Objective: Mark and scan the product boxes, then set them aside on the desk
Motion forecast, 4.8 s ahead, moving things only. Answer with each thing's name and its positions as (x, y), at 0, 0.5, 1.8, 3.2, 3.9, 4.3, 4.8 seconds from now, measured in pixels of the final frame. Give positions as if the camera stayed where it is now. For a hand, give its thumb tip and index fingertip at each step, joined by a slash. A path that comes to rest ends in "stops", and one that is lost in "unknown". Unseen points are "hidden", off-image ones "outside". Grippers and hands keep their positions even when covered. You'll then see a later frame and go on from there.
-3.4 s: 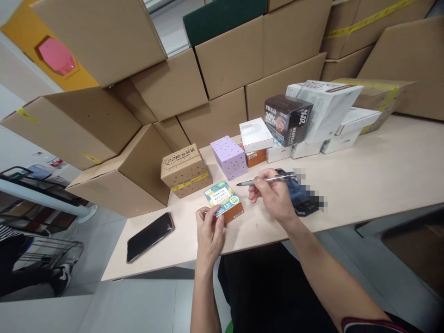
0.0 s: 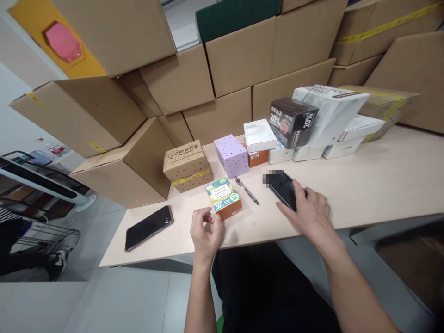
small orange and teal product box: (224, 198) (224, 198) (224, 198) (224, 198) (224, 198) (220, 196) (227, 139)
rugged black handheld scanner: (287, 191) (267, 198) (231, 206) (289, 190) (298, 195) stops
left hand: (216, 216)/(212, 211) (226, 225)/(225, 209) (225, 224)/(216, 203) (220, 219)/(207, 201) (215, 223)/(205, 204) stops
right hand: (281, 200)/(295, 182) (265, 208)/(278, 183) (235, 219)/(243, 193) (284, 198)/(298, 179) (223, 218)/(231, 190) (219, 211)/(224, 192) (226, 153)/(234, 133)

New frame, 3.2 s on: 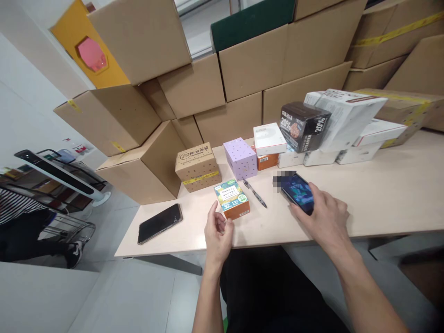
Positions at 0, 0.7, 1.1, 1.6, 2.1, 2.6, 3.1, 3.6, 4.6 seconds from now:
small orange and teal product box: (232, 199) (232, 199) (229, 197) (237, 142) (243, 139) stops
rugged black handheld scanner: (298, 193) (307, 197) stops
small dotted cardboard box with yellow tape: (198, 166) (198, 166) (198, 166) (198, 166) (198, 166) (198, 168) (216, 198) (218, 194) (215, 194)
left hand: (228, 219)/(215, 201) (223, 223)/(214, 204) (221, 221)/(213, 205) (220, 221)/(213, 207) (218, 218)/(211, 204) (182, 182)/(176, 177) (188, 221)/(194, 212) (186, 220)/(196, 211) (194, 218)/(195, 207)
right hand: (293, 202)/(309, 184) (231, 218)/(240, 191) (227, 211)/(232, 193) (236, 155)/(244, 136) (216, 147)/(223, 138) (209, 173)/(209, 170) (245, 212)/(244, 192) (243, 215)/(242, 193) (248, 203)/(242, 192)

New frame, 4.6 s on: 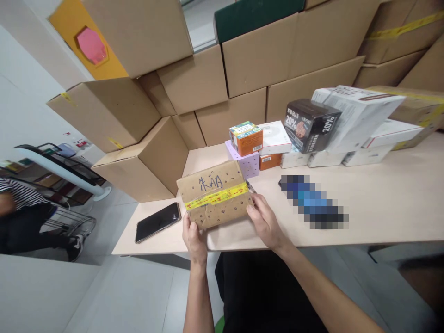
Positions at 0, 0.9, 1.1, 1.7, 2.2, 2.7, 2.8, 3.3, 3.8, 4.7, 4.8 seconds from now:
black pen: (250, 188) (250, 188) (250, 188) (250, 188) (250, 188) (251, 190) (258, 184) (262, 166) (255, 161) stops
left hand: (193, 219)/(193, 207) (201, 223)/(191, 206) (201, 221)/(192, 206) (199, 224)/(188, 208) (201, 222)/(187, 208) (200, 228)/(179, 217) (205, 231)/(190, 223) (226, 206)/(226, 191) (226, 203)/(226, 193) stops
right hand: (249, 205)/(243, 193) (245, 210)/(244, 194) (243, 210)/(244, 192) (242, 212)/(240, 194) (255, 203)/(249, 188) (257, 196)/(258, 198) (257, 191)/(260, 191) (239, 170)/(235, 169) (235, 173)/(235, 178) stops

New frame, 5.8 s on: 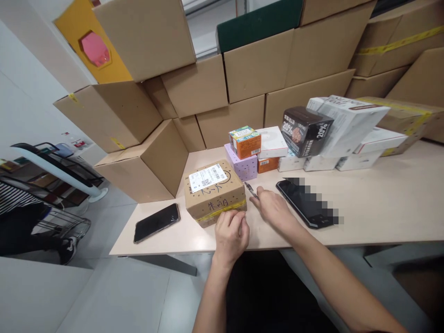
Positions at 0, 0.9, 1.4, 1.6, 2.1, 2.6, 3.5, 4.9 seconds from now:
rugged black handheld scanner: (307, 203) (299, 202) (258, 204) (245, 208) (236, 208) (229, 206) (232, 199) (317, 196)
small dotted cardboard box with yellow tape: (215, 192) (215, 192) (215, 192) (215, 192) (215, 192) (215, 192) (215, 192) (196, 169)
left hand: (242, 221)/(247, 214) (253, 228)/(258, 226) (244, 232)/(233, 210) (237, 228)/(223, 207) (231, 227)/(216, 206) (223, 226)/(208, 205) (222, 225)/(211, 211) (196, 180)/(190, 165)
right hand: (253, 198)/(257, 196) (293, 209)/(309, 192) (256, 221)/(275, 195) (246, 224)/(262, 197) (238, 224)/(253, 198) (232, 223)/(245, 196) (232, 216)/(247, 190) (307, 203)/(328, 190)

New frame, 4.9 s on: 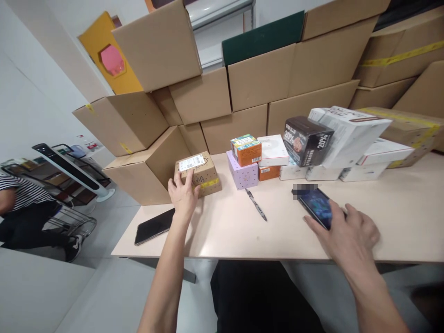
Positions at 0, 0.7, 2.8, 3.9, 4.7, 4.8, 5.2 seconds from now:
small orange and teal product box: (246, 150) (248, 148) (227, 213) stops
rugged black handheld scanner: (318, 207) (327, 212) stops
left hand: (198, 186)/(192, 171) (251, 155)/(235, 128) (241, 234)/(204, 201) (238, 235)/(216, 201) (238, 234)/(220, 202) stops
right hand: (308, 214)/(331, 201) (281, 227)/(278, 221) (238, 222)/(242, 205) (260, 202)/(266, 208) (239, 204)/(241, 209) (237, 206)/(239, 210) (235, 206)/(237, 211)

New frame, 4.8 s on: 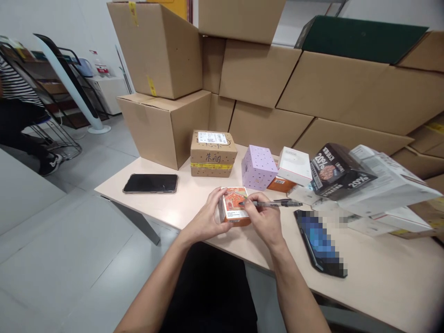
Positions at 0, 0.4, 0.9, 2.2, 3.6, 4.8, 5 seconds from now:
small orange and teal product box: (235, 206) (235, 206) (234, 206) (237, 205) (238, 201) (226, 194) (226, 194)
black pen: (271, 203) (268, 202) (266, 201) (259, 203) (261, 209) hidden hidden
rugged black handheld scanner: (320, 242) (320, 242) (320, 242) (320, 242) (289, 224) (249, 214) (249, 214)
left hand: (231, 226)/(227, 189) (232, 225)/(229, 190) (232, 226)/(228, 191) (233, 222)/(226, 186) (229, 216)/(225, 187) (233, 222)/(234, 201) (233, 222)/(233, 200)
right hand: (246, 201)/(246, 205) (244, 200)/(243, 205) (242, 201)/(242, 206) (258, 212)/(263, 217) (280, 237)/(309, 225) (241, 232)/(267, 218) (241, 232)/(266, 218)

